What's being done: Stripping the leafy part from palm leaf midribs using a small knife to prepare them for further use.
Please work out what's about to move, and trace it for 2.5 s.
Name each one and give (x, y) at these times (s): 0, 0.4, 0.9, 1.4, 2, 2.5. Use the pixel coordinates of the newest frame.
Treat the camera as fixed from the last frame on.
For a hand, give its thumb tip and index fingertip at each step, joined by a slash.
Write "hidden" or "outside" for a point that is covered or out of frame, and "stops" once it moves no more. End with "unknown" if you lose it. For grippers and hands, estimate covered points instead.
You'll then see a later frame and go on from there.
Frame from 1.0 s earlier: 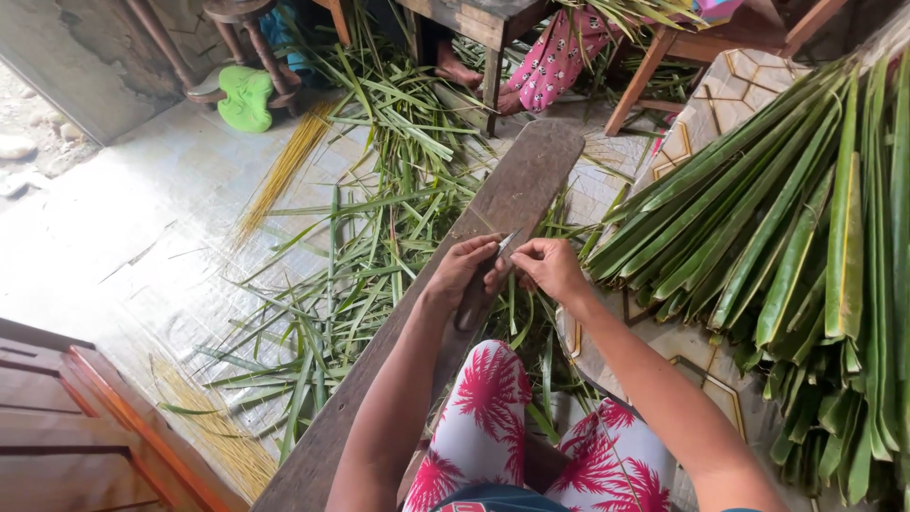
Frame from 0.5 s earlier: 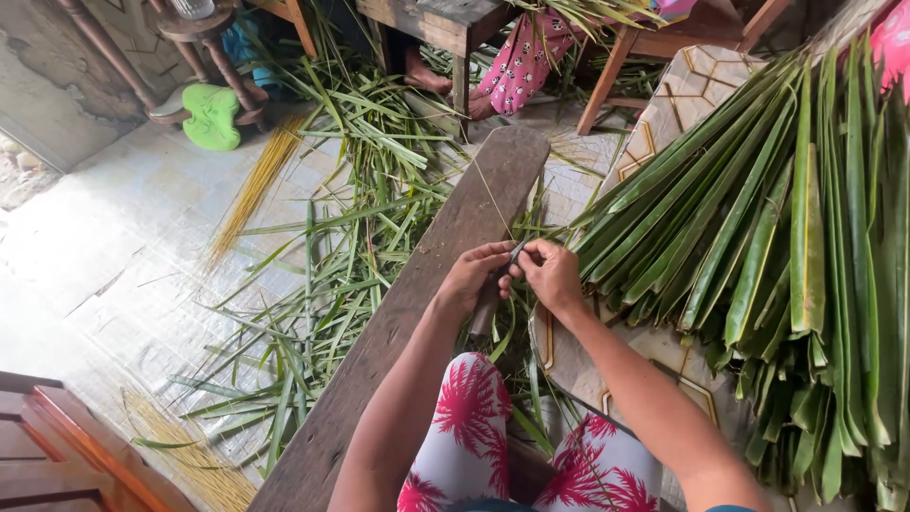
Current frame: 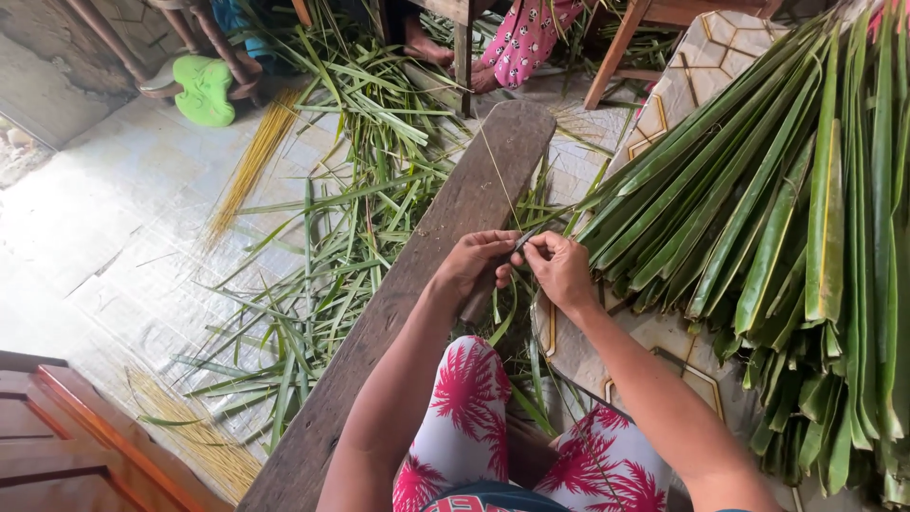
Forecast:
small knife with dark handle: (489, 282) (482, 276) (438, 251) (359, 236) (476, 275) (477, 278)
thin palm leaf midrib: (506, 196) (497, 200) (478, 238) (447, 246) (510, 186) (499, 191)
left hand: (513, 243)/(518, 234) (504, 238)/(509, 231) (450, 211)/(453, 203) (351, 193)/(352, 186) (500, 238)/(510, 227) (504, 247)/(515, 239)
right hand: (522, 249)/(520, 247) (516, 252)/(514, 249) (506, 269)/(503, 266) (502, 281)/(501, 277) (519, 248)/(522, 247) (516, 247)/(517, 254)

